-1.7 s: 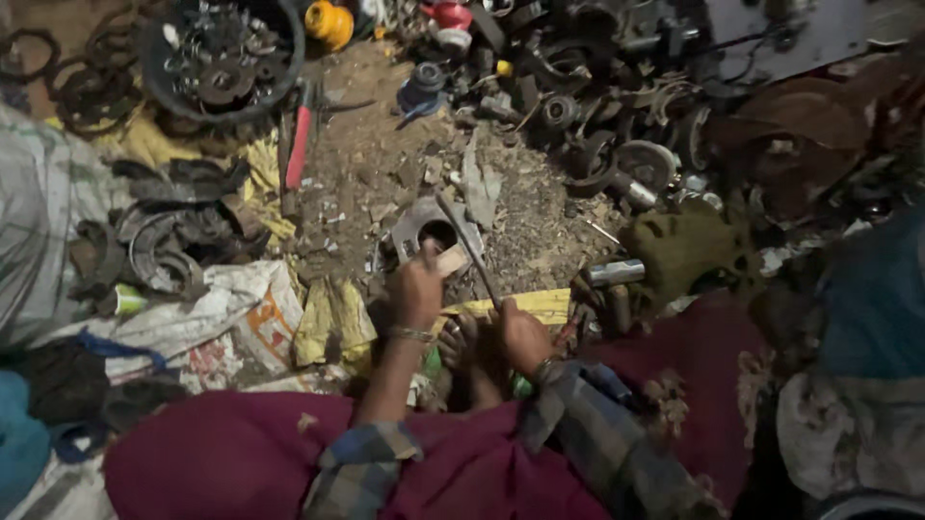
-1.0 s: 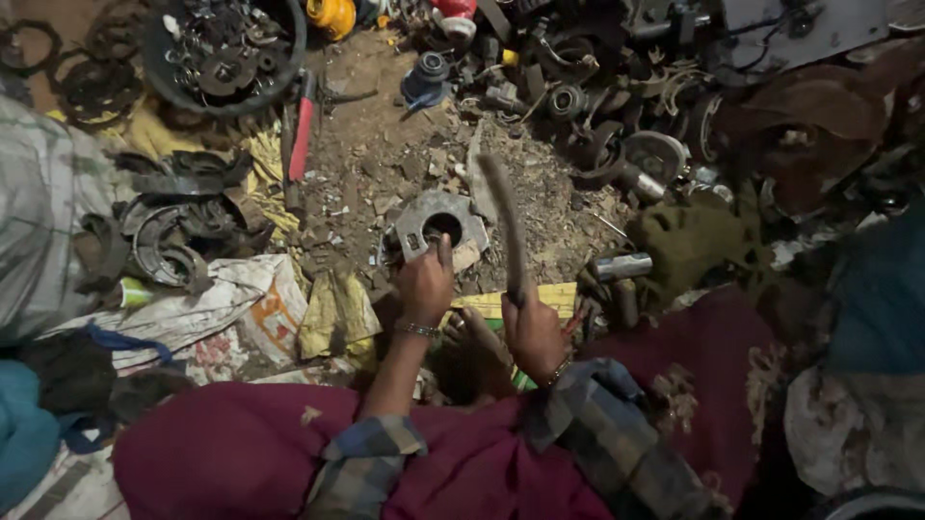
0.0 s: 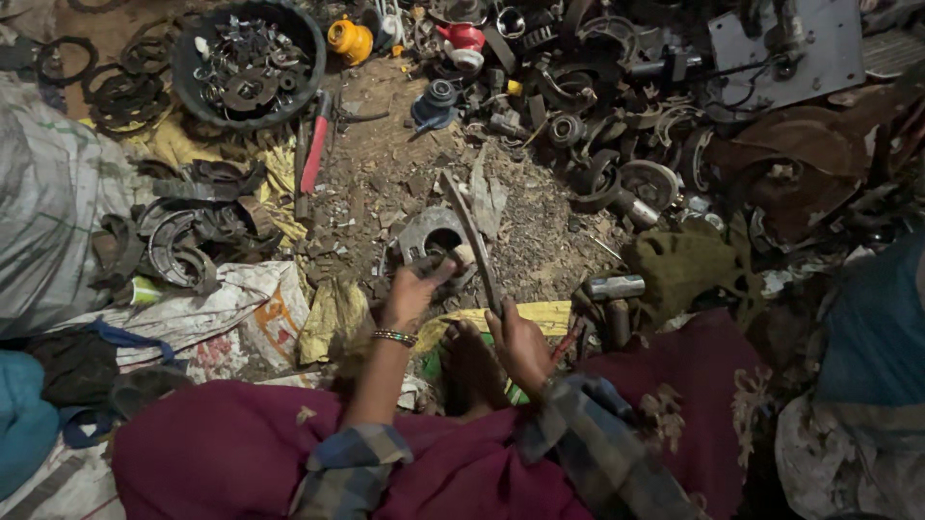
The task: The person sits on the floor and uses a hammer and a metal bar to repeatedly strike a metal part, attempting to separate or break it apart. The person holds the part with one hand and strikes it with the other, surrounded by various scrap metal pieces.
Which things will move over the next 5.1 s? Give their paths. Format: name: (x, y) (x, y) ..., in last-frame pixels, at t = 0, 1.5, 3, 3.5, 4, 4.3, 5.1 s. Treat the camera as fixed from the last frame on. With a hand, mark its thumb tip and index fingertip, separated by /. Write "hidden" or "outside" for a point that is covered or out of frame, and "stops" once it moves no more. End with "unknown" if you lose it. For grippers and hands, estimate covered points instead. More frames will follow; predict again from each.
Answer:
long curved metal bar: (474, 241) (538, 236) (517, 250) (524, 251) (503, 240) (509, 248) (513, 243)
small metal part with tan lining: (455, 260) (477, 260) (474, 254) (457, 255) (460, 258) (457, 260) (468, 252)
left hand: (452, 267)/(453, 264) (475, 271)/(477, 265) (461, 259)/(458, 253) (439, 257)/(439, 260) (446, 256)/(449, 252) (457, 247)/(456, 253) (457, 271)/(459, 234)
right hand: (489, 316)/(504, 307) (522, 324)/(534, 317) (528, 316)/(539, 315) (525, 315)/(534, 306) (511, 316)/(521, 313) (510, 316)/(517, 323) (514, 313)/(525, 311)

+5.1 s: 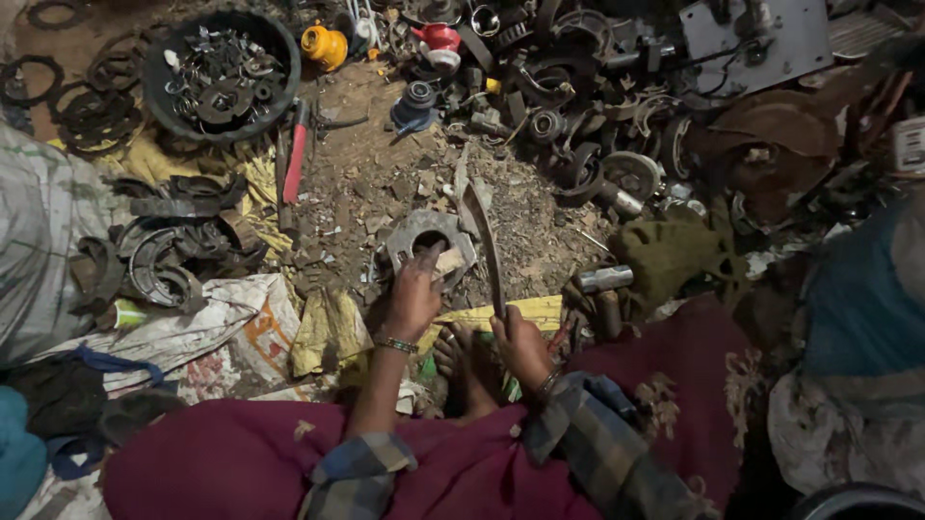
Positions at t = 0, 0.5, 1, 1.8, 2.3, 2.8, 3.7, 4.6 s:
long curved metal bar: (488, 250) (468, 261) (469, 244) (469, 250) (496, 241) (497, 216) (495, 242) (497, 268)
left hand: (434, 281)/(434, 243) (442, 281)/(435, 254) (438, 278)/(439, 252) (438, 274)/(440, 257) (434, 274)/(437, 252) (435, 282)/(437, 259) (430, 288)/(424, 265) (436, 291)/(429, 268)
right hand: (491, 320)/(502, 317) (494, 322)/(505, 316) (496, 311)/(507, 303) (490, 306)/(501, 299) (502, 303)/(515, 293) (503, 310)/(516, 302) (505, 316)/(517, 312) (498, 325)/(508, 314)

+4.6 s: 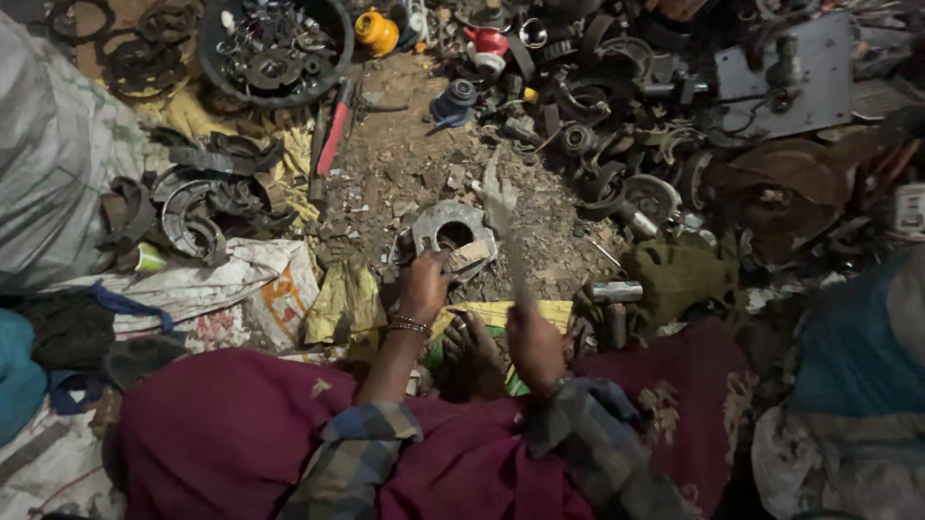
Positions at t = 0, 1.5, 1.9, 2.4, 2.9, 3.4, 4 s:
long curved metal bar: (516, 260) (525, 233) (508, 240) (556, 212) (528, 221) (521, 232) (510, 231)
small metal part with tan lining: (464, 256) (466, 261) (466, 263) (456, 253) (459, 248) (450, 235) (457, 247)
left hand: (452, 277)/(448, 254) (446, 272)/(448, 265) (445, 277)/(446, 258) (440, 276)/(439, 265) (466, 262)/(453, 232) (451, 244)/(443, 241) (453, 246)/(436, 232)
right hand: (512, 317)/(522, 306) (524, 311)/(539, 298) (516, 310)/(527, 305) (534, 306)/(546, 305) (512, 298)/(519, 290) (510, 302)/(519, 303) (505, 302)/(515, 302)

